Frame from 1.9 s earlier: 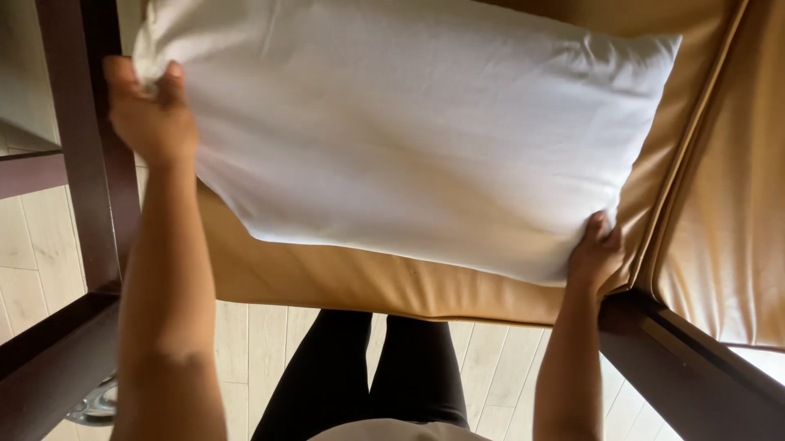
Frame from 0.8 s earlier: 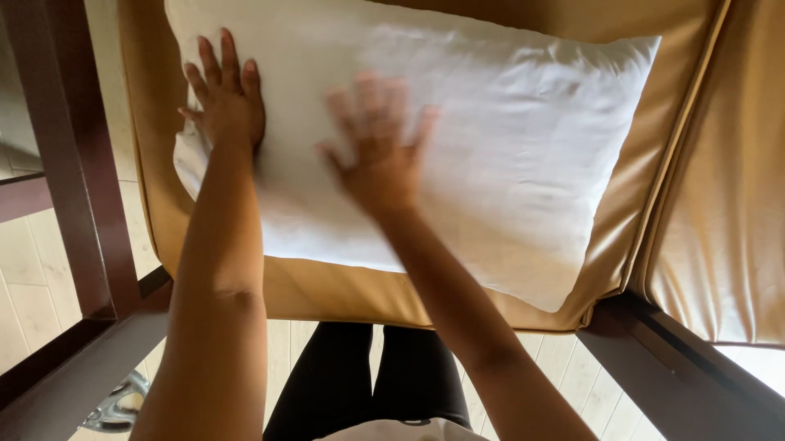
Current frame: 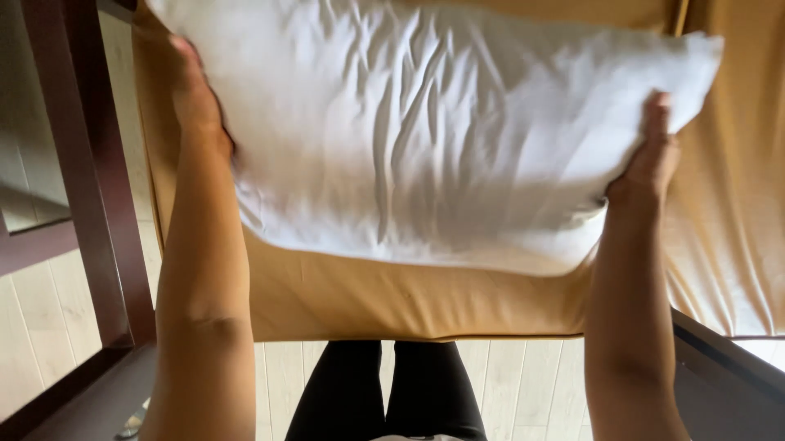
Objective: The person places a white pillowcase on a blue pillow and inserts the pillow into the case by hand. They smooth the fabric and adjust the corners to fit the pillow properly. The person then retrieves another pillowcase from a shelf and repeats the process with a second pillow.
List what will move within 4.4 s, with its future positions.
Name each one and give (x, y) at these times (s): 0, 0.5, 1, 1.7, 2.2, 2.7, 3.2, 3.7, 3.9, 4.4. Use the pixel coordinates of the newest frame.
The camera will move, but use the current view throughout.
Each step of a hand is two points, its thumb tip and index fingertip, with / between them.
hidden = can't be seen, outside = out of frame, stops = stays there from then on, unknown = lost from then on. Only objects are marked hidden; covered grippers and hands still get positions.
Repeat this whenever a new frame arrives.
white pillow: (423, 137) (428, 114) (421, 148) (417, 145) (417, 145) (417, 145) (413, 184) (391, 248) (380, 307) (380, 307)
left hand: (163, 40)/(163, 11) (196, 193)/(182, 173) (192, 185)/(201, 196) (281, 99)/(257, 70) (326, 46)/(312, 22) (382, 143)/(370, 105) (253, 180)/(227, 161) (261, 262)/(228, 244) (331, 376)/(290, 360) outside
right hand: (682, 107)/(685, 90) (687, 254)/(625, 218) (599, 246)/(611, 250) (537, 100)/(581, 74) (526, 67)/(550, 43) (469, 149)/(502, 111) (568, 219)/(598, 225) (528, 257)/(563, 244) (406, 364)/(411, 339) outside

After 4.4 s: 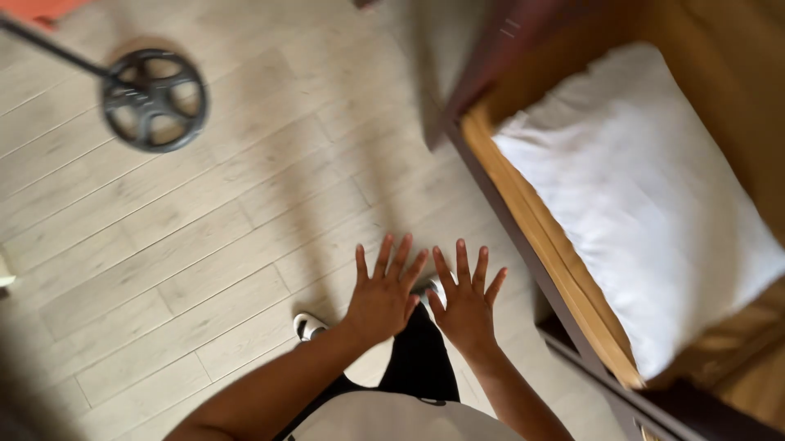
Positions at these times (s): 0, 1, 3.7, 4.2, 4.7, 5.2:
left hand: (417, 300)/(423, 252) outside unknown
right hand: (425, 293)/(434, 253) outside unknown

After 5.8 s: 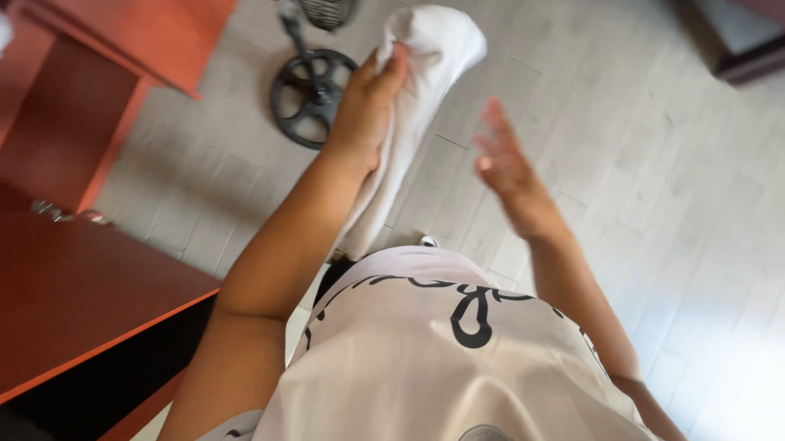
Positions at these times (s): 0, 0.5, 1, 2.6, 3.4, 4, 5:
white pillowcase: (411, 104) (607, 134) (634, 38) outside outside outside outside
left hand: (398, 53)/(422, 48) (617, 163)/(621, 120) outside unknown
right hand: (482, 162)/(502, 101) (669, 128)/(623, 109) (767, 66)/(734, 76) outside outside outside outside

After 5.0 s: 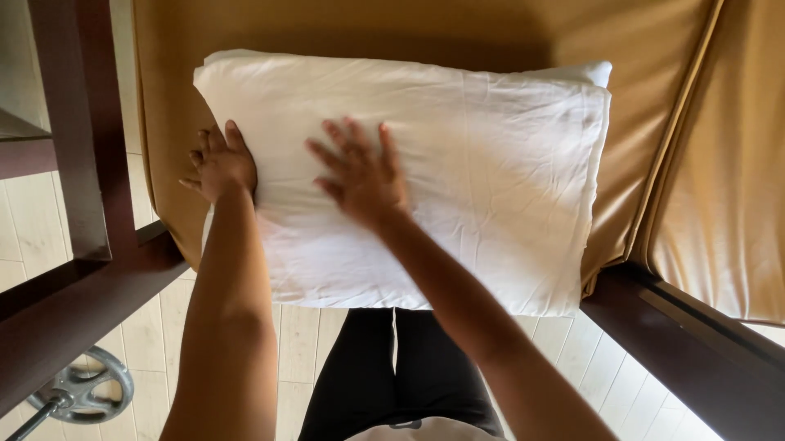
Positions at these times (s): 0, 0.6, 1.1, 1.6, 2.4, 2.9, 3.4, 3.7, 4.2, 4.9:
left hand: (230, 124)/(206, 123) (274, 114)/(244, 96) (386, 108)/(376, 79) unknown
right hand: (320, 180)/(315, 137) (528, 103)/(539, 74) (531, 103)/(543, 72) (528, 100)/(541, 71) (535, 97)/(548, 70) (448, 142)/(468, 108) (465, 206)/(499, 170) (530, 195)/(571, 172) (536, 195)/(576, 172) (527, 187)/(565, 158)

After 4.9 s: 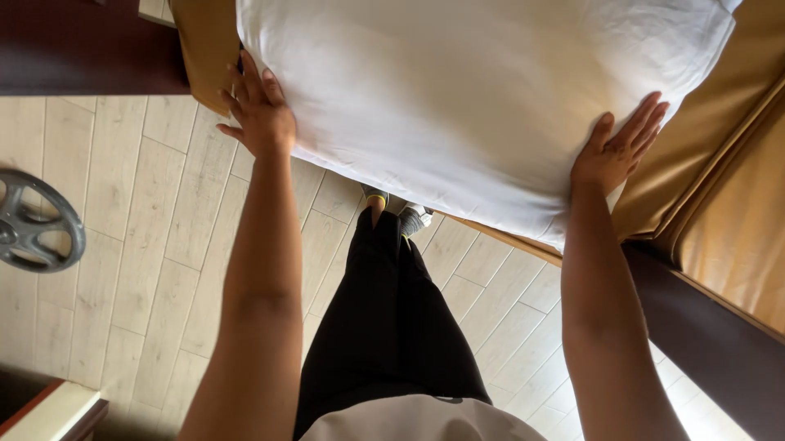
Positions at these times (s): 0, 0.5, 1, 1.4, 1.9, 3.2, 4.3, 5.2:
white pillowcase: (460, 86) (460, 86) (460, 86) (460, 86) (470, 75) (482, 84) outside (468, 78)
left hand: (273, 73)/(242, 54) (268, 65)/(238, 50) (263, 74)/(234, 56) (475, 117)/(462, 69) outside outside unknown
right hand: (605, 109)/(658, 87) (355, 142)/(363, 102) (544, 195)/(584, 170) (558, 142)/(592, 107) (633, 137)/(670, 132) (588, 269)/(598, 241) (733, 182)/(746, 173) (623, 142)/(655, 120)

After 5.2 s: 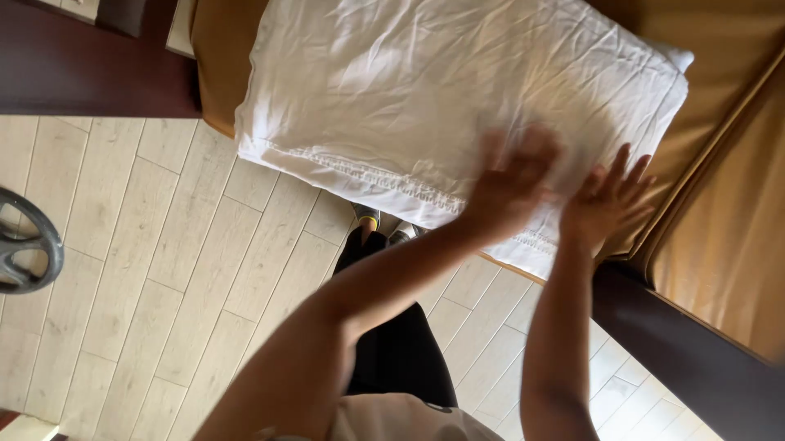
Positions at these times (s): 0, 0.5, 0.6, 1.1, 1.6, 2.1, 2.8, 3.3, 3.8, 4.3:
left hand: (536, 186)/(545, 145) (335, 87)/(315, 54) (284, 88)/(264, 62) (228, 123)/(185, 111) (512, 111)/(521, 69) (361, 13)/outside (353, 10)/outside (572, 136)/(583, 113) outside (549, 162)/(563, 132)
right hand: (593, 173)/(618, 154) (566, 155)/(604, 145) (564, 156)/(604, 146) (569, 156)/(606, 146) (568, 163)/(608, 152) (387, 93)/(408, 51) (615, 91)/(647, 77) (615, 100)/(655, 86) (614, 100)/(651, 87) (621, 98)/(658, 85)

